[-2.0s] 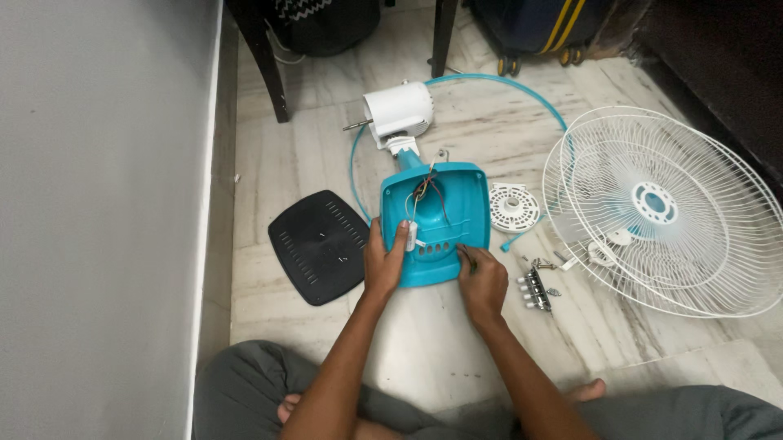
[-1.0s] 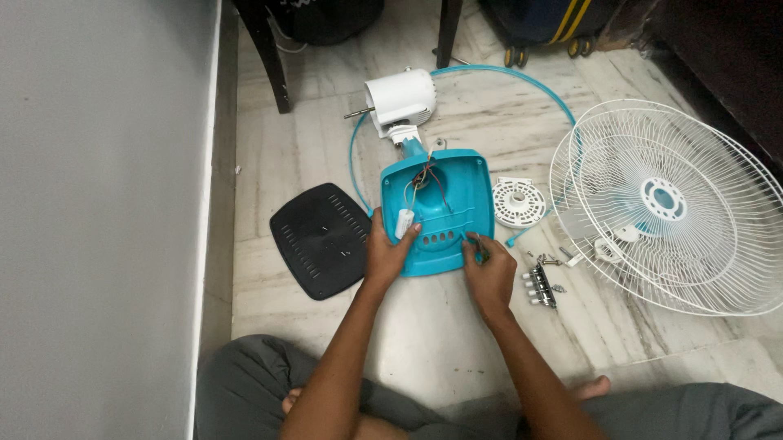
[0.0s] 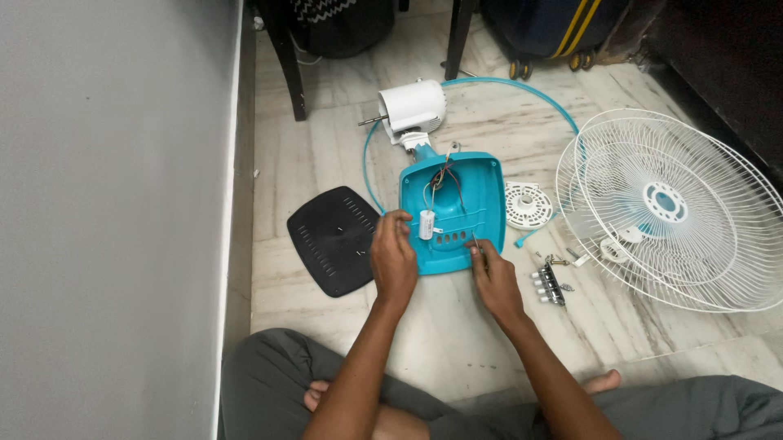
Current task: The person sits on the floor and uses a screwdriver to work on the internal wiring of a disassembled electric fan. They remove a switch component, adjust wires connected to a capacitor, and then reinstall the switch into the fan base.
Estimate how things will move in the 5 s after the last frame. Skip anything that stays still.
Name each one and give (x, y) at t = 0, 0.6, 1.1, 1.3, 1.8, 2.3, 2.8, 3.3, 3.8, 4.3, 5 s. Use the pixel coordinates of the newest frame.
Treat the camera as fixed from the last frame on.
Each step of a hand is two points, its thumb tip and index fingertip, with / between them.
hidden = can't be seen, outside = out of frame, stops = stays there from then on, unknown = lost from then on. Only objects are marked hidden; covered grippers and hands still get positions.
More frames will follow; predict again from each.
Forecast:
yellow-handled screwdriver: (482, 257) (465, 262) (464, 259) (465, 261) (464, 260) (463, 261) (464, 261) (482, 261) (483, 262) (485, 259) (491, 254)
left hand: (398, 226)/(409, 223) (344, 231)/(348, 241) (360, 259)/(360, 246) (361, 257)/(362, 248) (364, 252)/(363, 249) (366, 255)/(366, 249) (379, 230)/(376, 227) (452, 244)/(450, 239) (451, 243)/(453, 239) (441, 237)/(429, 230) (440, 237)/(425, 233)
right hand: (474, 249)/(468, 246) (458, 261)/(454, 260) (458, 260)/(453, 257) (457, 259)/(453, 256) (457, 259)/(453, 258) (458, 259)/(452, 258) (458, 258)/(452, 257) (463, 252)/(466, 236) (460, 250)/(463, 245) (461, 249)/(465, 242) (477, 252)/(481, 247)

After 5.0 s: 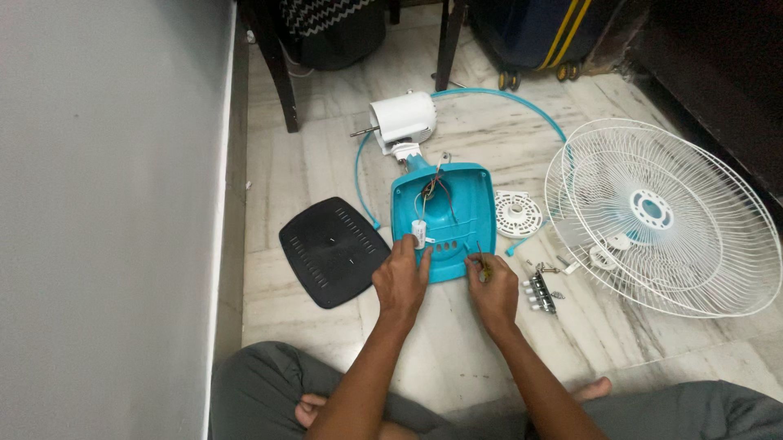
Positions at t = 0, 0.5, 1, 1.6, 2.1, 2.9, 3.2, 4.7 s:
yellow-handled screwdriver: (482, 265) (544, 272) (537, 272) (525, 273) (499, 259) (480, 265) (478, 264) (472, 267)
left hand: (431, 249)/(416, 245) (403, 233)/(422, 225) (369, 233)/(393, 219) (370, 231)/(397, 217) (410, 238)/(413, 230) (428, 246)/(410, 231) (429, 247)/(411, 241) (415, 238)/(406, 222)
right hand: (468, 263)/(473, 259) (550, 249)/(550, 247) (558, 249)/(551, 244) (537, 244)/(533, 241) (485, 252)/(481, 250) (461, 254)/(461, 251) (460, 257)/(460, 253) (452, 258)/(454, 256)

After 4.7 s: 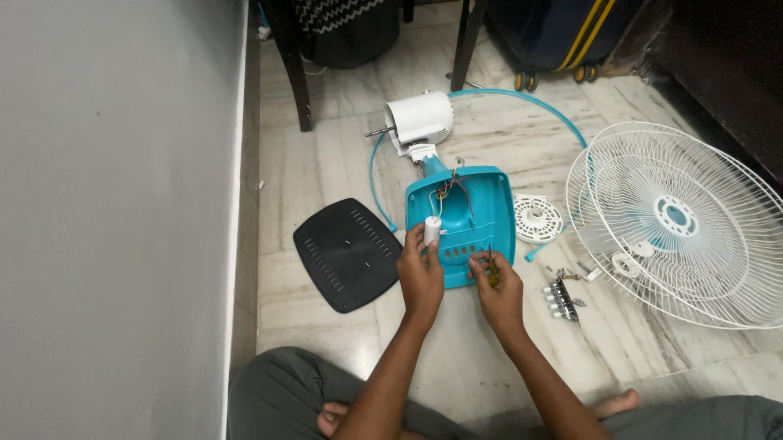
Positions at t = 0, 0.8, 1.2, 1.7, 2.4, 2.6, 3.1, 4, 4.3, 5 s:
yellow-handled screwdriver: (492, 271) (472, 248) (472, 247) (469, 246) (470, 247) (477, 251) (488, 264) (485, 259) (486, 252) (477, 243)
right hand: (472, 262)/(474, 259) (453, 238)/(454, 234) (453, 235)/(456, 231) (452, 235)/(453, 231) (448, 233)/(451, 233) (450, 238)/(458, 233) (472, 274)/(476, 272) (457, 253)/(460, 245) (459, 242)/(462, 235) (451, 235)/(454, 228)

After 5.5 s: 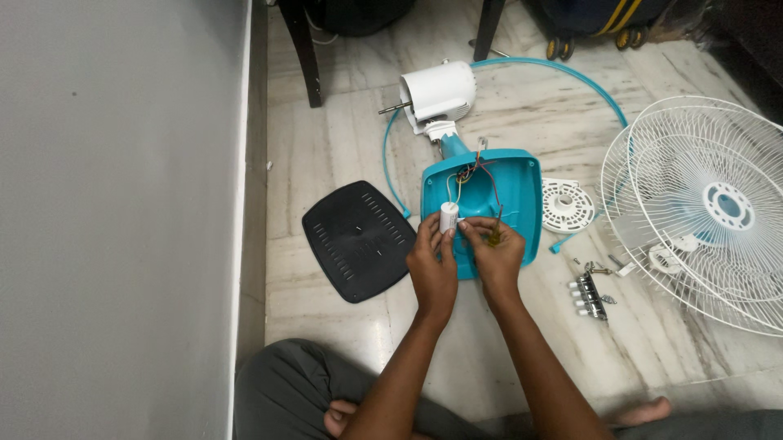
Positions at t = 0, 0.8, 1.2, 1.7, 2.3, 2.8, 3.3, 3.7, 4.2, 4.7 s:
yellow-handled screwdriver: (495, 232) (476, 237) (472, 236) (479, 237) (485, 239) (481, 240) (487, 241) (484, 241) (497, 238) (484, 251)
right hand: (461, 222)/(464, 219) (466, 226)/(470, 221) (461, 226)/(467, 225) (462, 223)/(469, 224) (465, 226)/(472, 221) (466, 228)/(469, 219) (465, 225)/(471, 222) (469, 226)/(471, 220) (468, 229)/(474, 225) (479, 257)/(480, 238)

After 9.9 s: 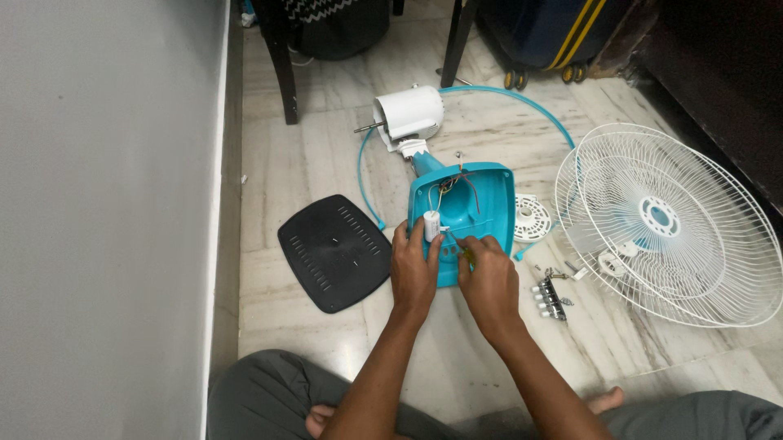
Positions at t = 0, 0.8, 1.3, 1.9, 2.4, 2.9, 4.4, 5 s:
yellow-handled screwdriver: (464, 251) (460, 246) (453, 244) (454, 236) (455, 237) (458, 243) stops
right hand: (462, 254)/(459, 242) (453, 242)/(455, 243) (456, 245)/(457, 246) (458, 249)/(465, 252) (456, 241)/(462, 251) stops

